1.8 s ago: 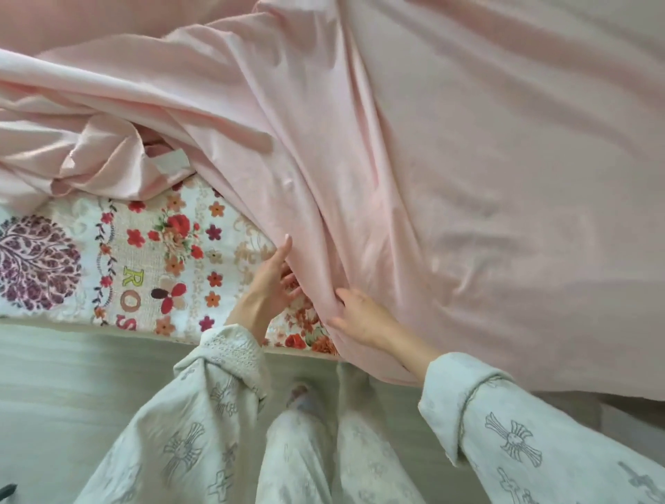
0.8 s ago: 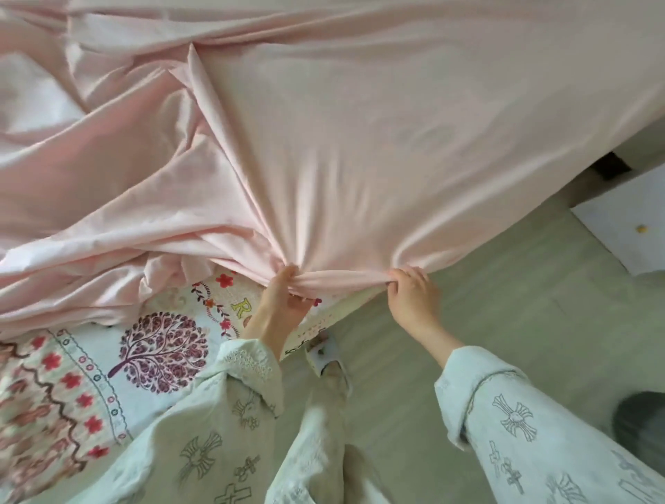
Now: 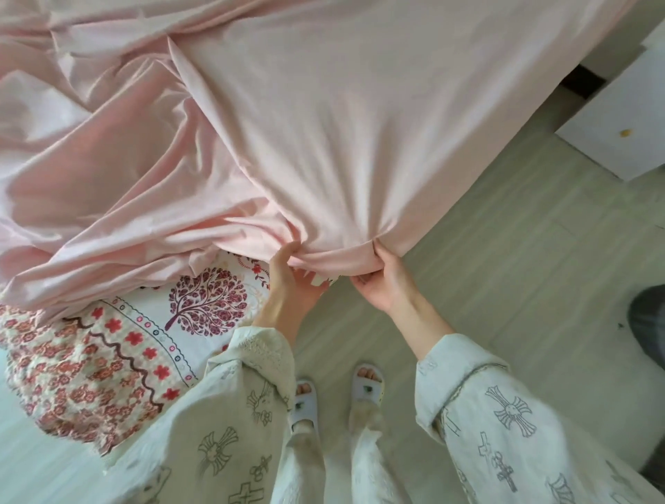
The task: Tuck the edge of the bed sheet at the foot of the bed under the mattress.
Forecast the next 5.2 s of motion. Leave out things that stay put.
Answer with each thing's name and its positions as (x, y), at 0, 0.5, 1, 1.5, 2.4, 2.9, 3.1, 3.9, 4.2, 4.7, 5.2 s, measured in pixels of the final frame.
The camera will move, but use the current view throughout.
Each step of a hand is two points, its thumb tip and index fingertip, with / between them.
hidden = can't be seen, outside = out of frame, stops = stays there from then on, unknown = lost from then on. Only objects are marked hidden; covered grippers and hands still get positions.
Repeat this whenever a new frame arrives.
pink bed sheet: (281, 109) (278, 100) (228, 124) (175, 148) (24, 249) (19, 250) (25, 245) outside outside outside outside
left hand: (307, 244)/(314, 245) (268, 246)/(294, 253) (263, 288)/(270, 289) (185, 307)/(200, 315) (125, 427)/(155, 410) (111, 430)/(146, 461) (89, 398)/(146, 412) (54, 445)/(67, 457) outside outside outside
right hand: (370, 237)/(360, 243) (380, 262)/(376, 262) (314, 295)/(311, 294) (313, 318)/(300, 320) (154, 463)/(151, 486) (129, 490)/(142, 462) (146, 496)/(155, 475) outside/(113, 489) outside outside outside

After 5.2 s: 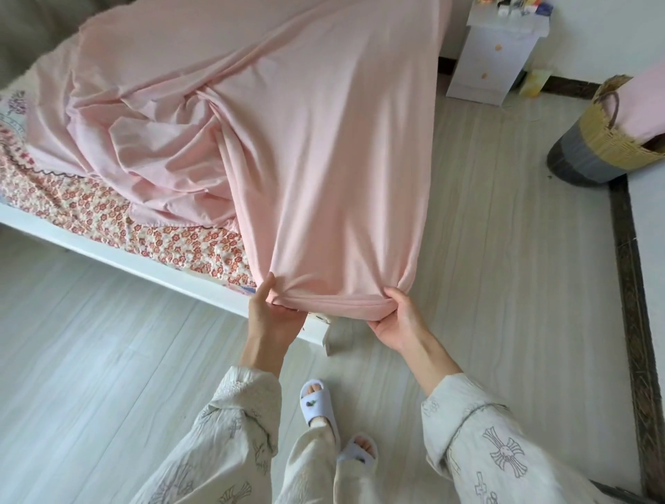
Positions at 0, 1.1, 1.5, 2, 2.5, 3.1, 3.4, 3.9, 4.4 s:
pink bed sheet: (260, 104) (262, 188) (248, 110) (248, 110) (248, 110) (213, 133) (218, 126) (165, 97) (115, 91)
left hand: (280, 273)/(300, 276) (269, 394)/(265, 392) (289, 424)/(292, 425) (247, 302)/(252, 302) (178, 224)/(189, 223) (205, 229)/(225, 213) (203, 193)/(211, 194) (131, 201)/(138, 204) (73, 190)/(95, 178)
right hand: (378, 289)/(375, 287) (361, 383)/(362, 389) (387, 407)/(392, 410) (330, 295)/(327, 294) (233, 219)/(238, 220) (226, 221)/(228, 216) (214, 223)/(234, 205) (162, 206)/(158, 207) (132, 231)/(145, 230)

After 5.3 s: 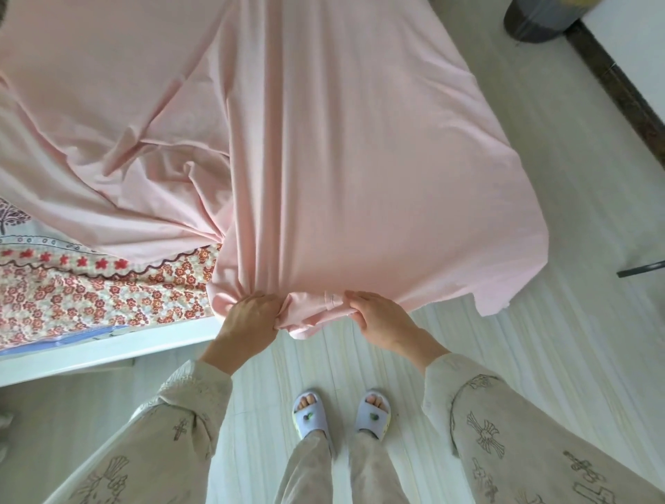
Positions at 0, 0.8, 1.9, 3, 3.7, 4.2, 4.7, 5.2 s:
pink bed sheet: (286, 130) (292, 158) (229, 133) (44, 122) outside outside outside outside
left hand: (267, 325)/(273, 322) (268, 361)/(286, 355) (199, 228)/(214, 218) (6, 260)/(26, 259) outside outside/(5, 345) outside outside
right hand: (352, 308)/(344, 290) (351, 337)/(351, 341) (227, 244)/(230, 230) (85, 272)/(102, 278) (37, 301)/(60, 297) outside/(12, 372) outside outside

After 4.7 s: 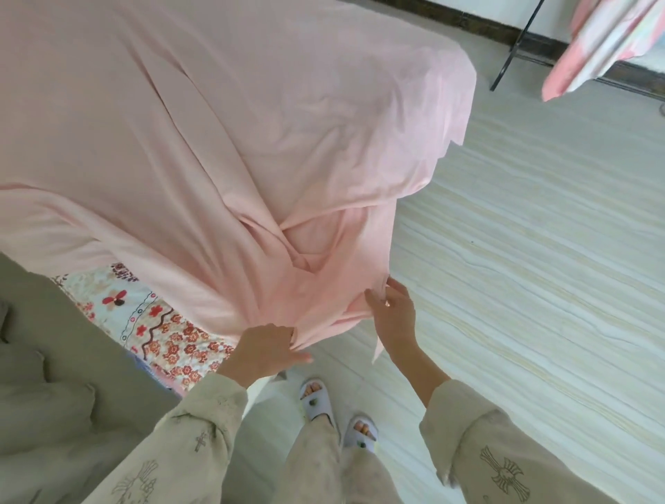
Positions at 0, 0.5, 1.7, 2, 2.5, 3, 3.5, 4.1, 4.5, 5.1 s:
pink bed sheet: (218, 125) (119, 144) outside outside outside (51, 250) (233, 153) (233, 153) (111, 175) (113, 177)
left hand: (310, 347)/(291, 336) (251, 391)/(242, 360) outside/(142, 483) (114, 502)/(160, 476) outside/(150, 503) outside outside (25, 368)/(47, 367) (75, 280)/(80, 286) (40, 258)/(63, 266)
right hand: (368, 292)/(374, 312) (309, 339)/(311, 338) outside outside outside outside outside (94, 372)/(115, 359) (92, 299)/(109, 287) (76, 287)/(101, 271)

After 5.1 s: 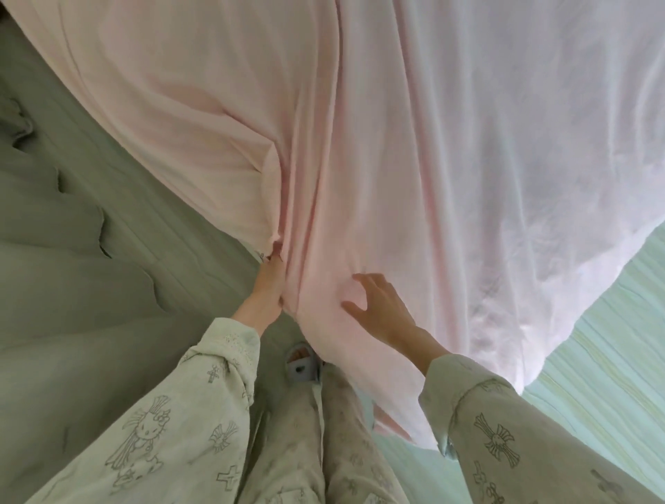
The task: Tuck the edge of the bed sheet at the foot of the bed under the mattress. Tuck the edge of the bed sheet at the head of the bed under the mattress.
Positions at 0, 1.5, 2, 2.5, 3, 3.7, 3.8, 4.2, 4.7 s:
pink bed sheet: (395, 135) (190, 12) outside outside outside outside outside outside outside
left hand: (279, 239)/(291, 247) (98, 197)/(114, 200) (77, 122)/(88, 126) outside outside outside outside outside outside
right hand: (342, 299)/(353, 272) (147, 134)/(158, 128) (127, 80)/(135, 93) outside outside outside outside outside outside

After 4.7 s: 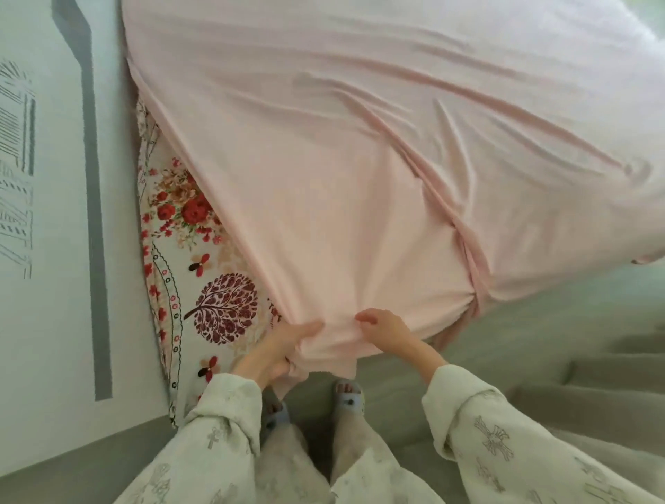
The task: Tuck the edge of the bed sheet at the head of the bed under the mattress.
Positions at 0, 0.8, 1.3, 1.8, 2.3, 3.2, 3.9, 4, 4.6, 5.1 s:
pink bed sheet: (395, 146) (373, 161) (375, 157) (374, 183) (349, 191) (298, 202) (215, 210) (219, 218) (201, 235) (187, 230)
left hand: (327, 320)/(324, 329) (250, 358)/(254, 380) (231, 367)/(236, 373) (236, 364)/(245, 374) (209, 386)/(213, 400) (141, 421)/(153, 424) (154, 442)/(157, 430) (154, 449)/(157, 437) (175, 381)/(175, 391) (177, 378)/(174, 378)
right hand: (362, 322)/(355, 316) (329, 351)/(322, 337) (319, 386)/(311, 386) (293, 405)/(284, 418) (281, 421)/(274, 427) (247, 395)/(265, 396) (173, 350)/(166, 343) (172, 349)/(161, 342) (178, 345)/(152, 349) (167, 352)/(149, 348)

